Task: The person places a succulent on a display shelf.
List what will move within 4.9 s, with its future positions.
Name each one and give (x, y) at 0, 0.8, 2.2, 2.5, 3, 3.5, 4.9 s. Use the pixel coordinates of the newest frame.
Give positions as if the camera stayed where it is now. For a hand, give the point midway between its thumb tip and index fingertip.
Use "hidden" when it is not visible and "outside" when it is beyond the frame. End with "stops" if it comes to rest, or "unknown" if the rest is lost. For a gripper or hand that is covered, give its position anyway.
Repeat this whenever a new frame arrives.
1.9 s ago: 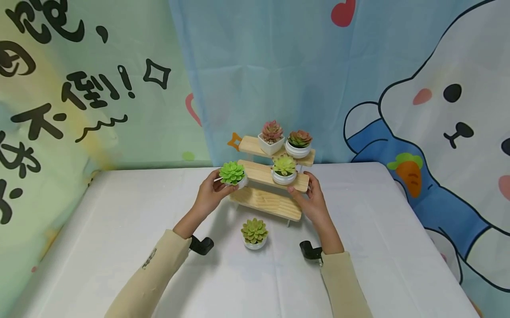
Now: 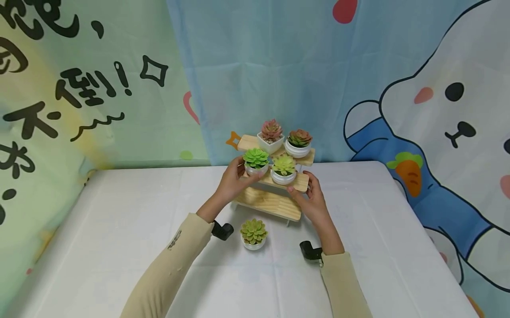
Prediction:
olive green succulent in white pot: (253, 234) (253, 234) (253, 234) (253, 234) (254, 233) (250, 236) (257, 195)
left hand: (271, 164) (262, 183) (263, 218) (269, 225) (272, 229) (268, 231) (276, 194)

